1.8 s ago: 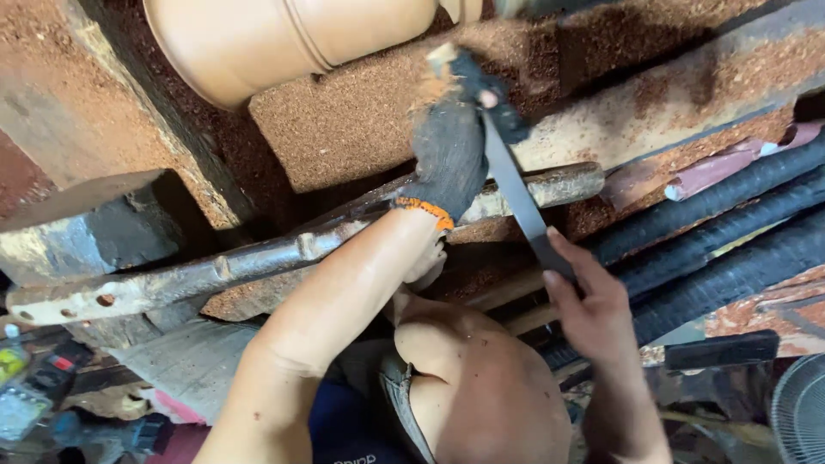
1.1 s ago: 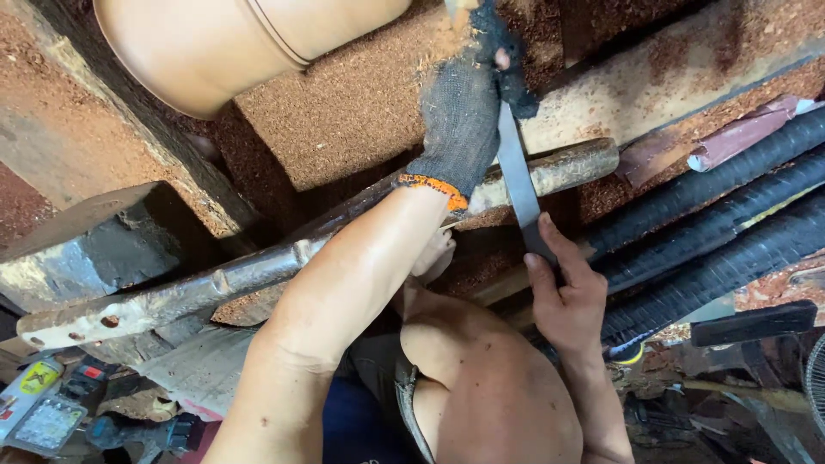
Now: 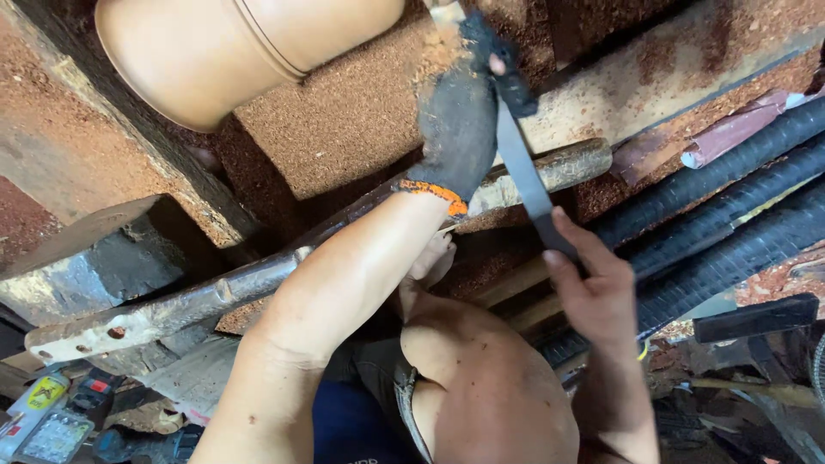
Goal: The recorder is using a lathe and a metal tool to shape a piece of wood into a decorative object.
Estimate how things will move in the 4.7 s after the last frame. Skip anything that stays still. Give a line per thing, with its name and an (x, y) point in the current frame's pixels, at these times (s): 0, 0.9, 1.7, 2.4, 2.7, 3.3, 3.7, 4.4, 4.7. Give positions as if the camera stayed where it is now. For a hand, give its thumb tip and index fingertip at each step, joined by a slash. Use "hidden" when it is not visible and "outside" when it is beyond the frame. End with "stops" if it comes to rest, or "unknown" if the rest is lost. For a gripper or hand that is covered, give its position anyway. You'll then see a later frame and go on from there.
long flat steel chisel: (521, 165) (579, 141) (518, 184) (506, 173) (493, 181) (480, 194) (475, 199) stops
left hand: (479, 47)/(496, 56) (489, 54)/(511, 50) (491, 53)/(508, 55) (485, 53)/(507, 64) (472, 49)/(506, 56) (484, 81)/(488, 73) (477, 94)/(483, 79) (477, 105)/(474, 101) (470, 114)/(467, 113)
right hand: (556, 252)/(564, 215) (648, 262)/(634, 206) (532, 269)/(542, 225) (508, 275)/(522, 238) (491, 273)/(510, 240) (480, 283)/(498, 238) (482, 287)/(491, 241) (470, 289)/(484, 245) (472, 286)/(483, 240)

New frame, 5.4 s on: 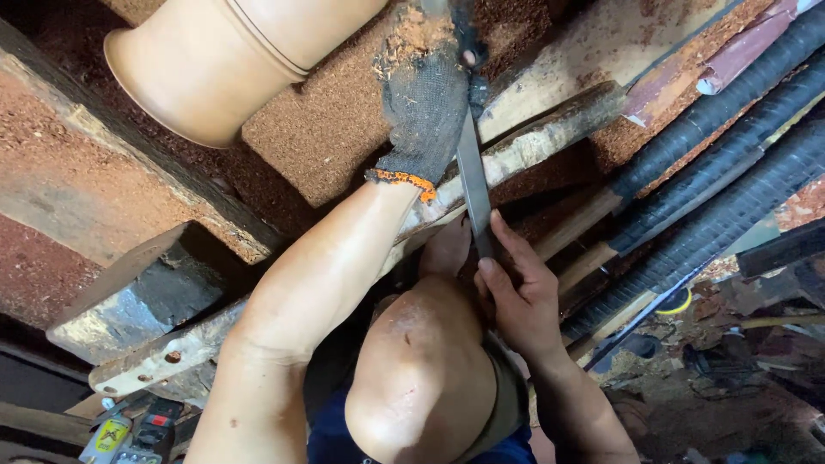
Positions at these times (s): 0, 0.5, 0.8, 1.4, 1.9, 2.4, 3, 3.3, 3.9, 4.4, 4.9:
long flat steel chisel: (472, 168) (487, 161) (493, 157) (504, 148) (512, 127) (513, 120) (514, 117) (518, 118) (516, 116) stops
left hand: (458, 66)/(462, 69) (467, 60)/(477, 54) (462, 59)/(475, 57) (461, 47)/(479, 47) (440, 88)/(444, 72) (430, 71)/(447, 88) (432, 61)/(448, 73) (433, 75)/(449, 95) (446, 57)/(460, 63) (448, 45)/(447, 46) (449, 39)/(462, 52)
right hand: (484, 265)/(494, 217) (506, 266)/(515, 218) (519, 263)/(529, 215) (546, 258)/(553, 211) (589, 212)/(589, 174) (594, 198)/(595, 161) stops

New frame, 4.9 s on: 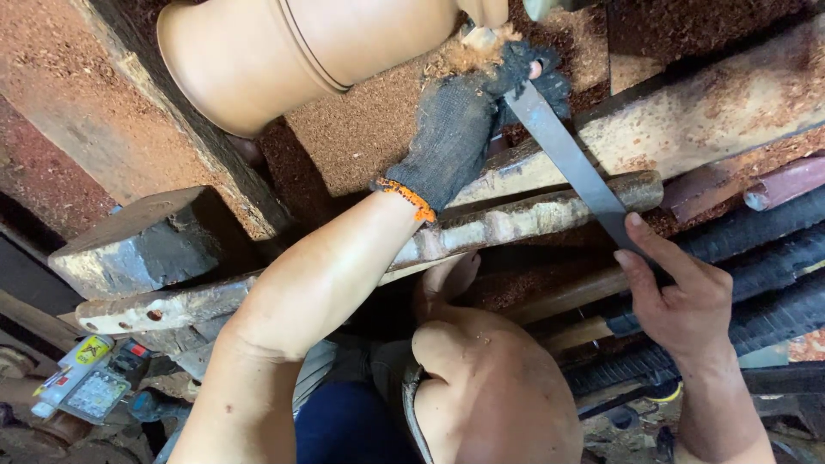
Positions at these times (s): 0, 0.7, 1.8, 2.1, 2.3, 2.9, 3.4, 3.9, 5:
long flat steel chisel: (567, 155) (567, 156) (598, 175) (579, 174) (575, 170) (576, 165) (577, 166) (578, 165) (563, 202)
notched tool rest bar: (412, 247) (412, 247) (389, 224) (344, 237) stops
left hand: (528, 65)/(535, 80) (528, 66)/(533, 92) (475, 141)/(494, 118) (512, 73)/(533, 73) (504, 66)/(529, 63) (516, 67)/(543, 66) (522, 64)/(540, 64) (523, 96)/(525, 85) (504, 112)/(522, 106)
right hand: (623, 251)/(636, 223) (623, 255)/(635, 225) (666, 292)/(684, 260) (650, 287)/(664, 245) (646, 280)/(659, 243) (638, 277)/(657, 240) (639, 277)/(656, 241) (639, 276)/(658, 240) (618, 320)/(631, 282)

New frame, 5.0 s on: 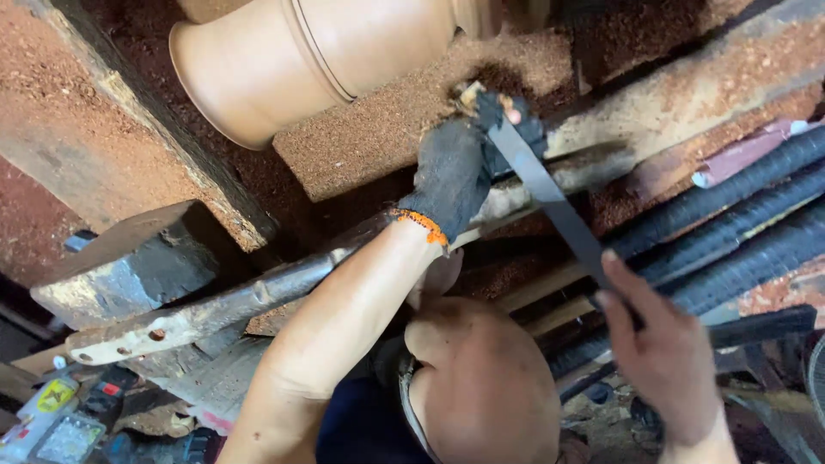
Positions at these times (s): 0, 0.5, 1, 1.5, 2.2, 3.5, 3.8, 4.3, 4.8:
long flat steel chisel: (544, 191) (535, 203) (526, 195) (519, 207) (525, 204) (697, 276) outside outside (766, 373)
left hand: (483, 112)/(499, 106) (501, 74)/(523, 88) (495, 75)/(513, 83) (501, 92)/(512, 103) (504, 81)/(518, 99) (502, 6)/outside (486, 96)/(457, 8) (490, 117)/outside (445, 194)/(429, 94)
right hand: (604, 293)/(611, 258) (518, 298)/(538, 262) (503, 299)/(526, 260) (504, 303)/(515, 255) (505, 303)/(517, 254) (592, 326)/(604, 302) (666, 327)/(687, 317) (703, 303)/(741, 291) (625, 213)/(616, 201)

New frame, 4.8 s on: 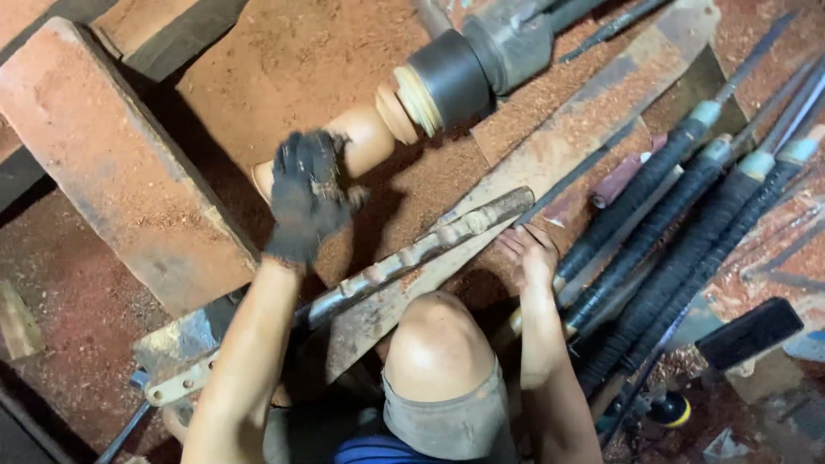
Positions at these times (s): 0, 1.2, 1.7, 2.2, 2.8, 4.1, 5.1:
short pointed steel chisel: hidden (640, 190) (634, 95) (448, 251) (420, 206) (410, 201) (407, 203)
notched tool rest bar: (348, 290) (364, 266) (324, 289) (319, 278) (309, 270) (308, 263) (308, 263)
left hand: (365, 194)/(338, 137) (374, 280)/(354, 248) (363, 277)/(337, 244) (356, 276)/(353, 246) (404, 174)/(420, 184) (403, 178)/(416, 180) (403, 182)/(405, 183)
right hand: (522, 227)/(518, 224) (675, 188)/(680, 190) (605, 109)/(607, 128) (462, 292)/(468, 267) (429, 242)/(434, 211) (416, 230)/(417, 207) (410, 236)/(410, 208)

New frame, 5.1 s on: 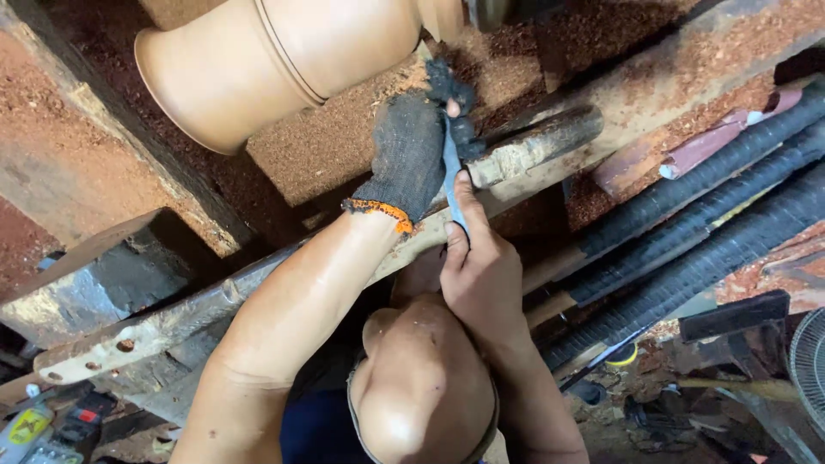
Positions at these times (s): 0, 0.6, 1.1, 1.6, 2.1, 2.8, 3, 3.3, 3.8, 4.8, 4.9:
short pointed steel chisel: (451, 152) (456, 156) (453, 155) (454, 154) (456, 150) (471, 144) (474, 142) (484, 178) (560, 234) (467, 166) (467, 162)
notched tool rest bar: (290, 260) (290, 260) (290, 260) (290, 260) (290, 260) (290, 260) (290, 260) (349, 236) (312, 238) stops
left hand: (446, 105)/(447, 106) (443, 86)/(457, 100) (440, 80)/(452, 99) (445, 79)/(451, 87) (447, 80)/(452, 95) (459, 88)/(477, 99) (466, 82)/(479, 93) (441, 90)/(449, 88) (389, 32)/(378, 16) (472, 101)/(476, 91) (476, 102)/(473, 115)
right hand: (455, 222)/(463, 175) (451, 221)/(462, 177) (451, 223)/(462, 174) (449, 224)/(459, 176) (457, 222)/(466, 177) (490, 211)/(492, 171) (495, 208)/(496, 168) (496, 248)/(515, 199) (556, 288)/(539, 277) (487, 250)/(498, 218) (490, 255)/(485, 230)

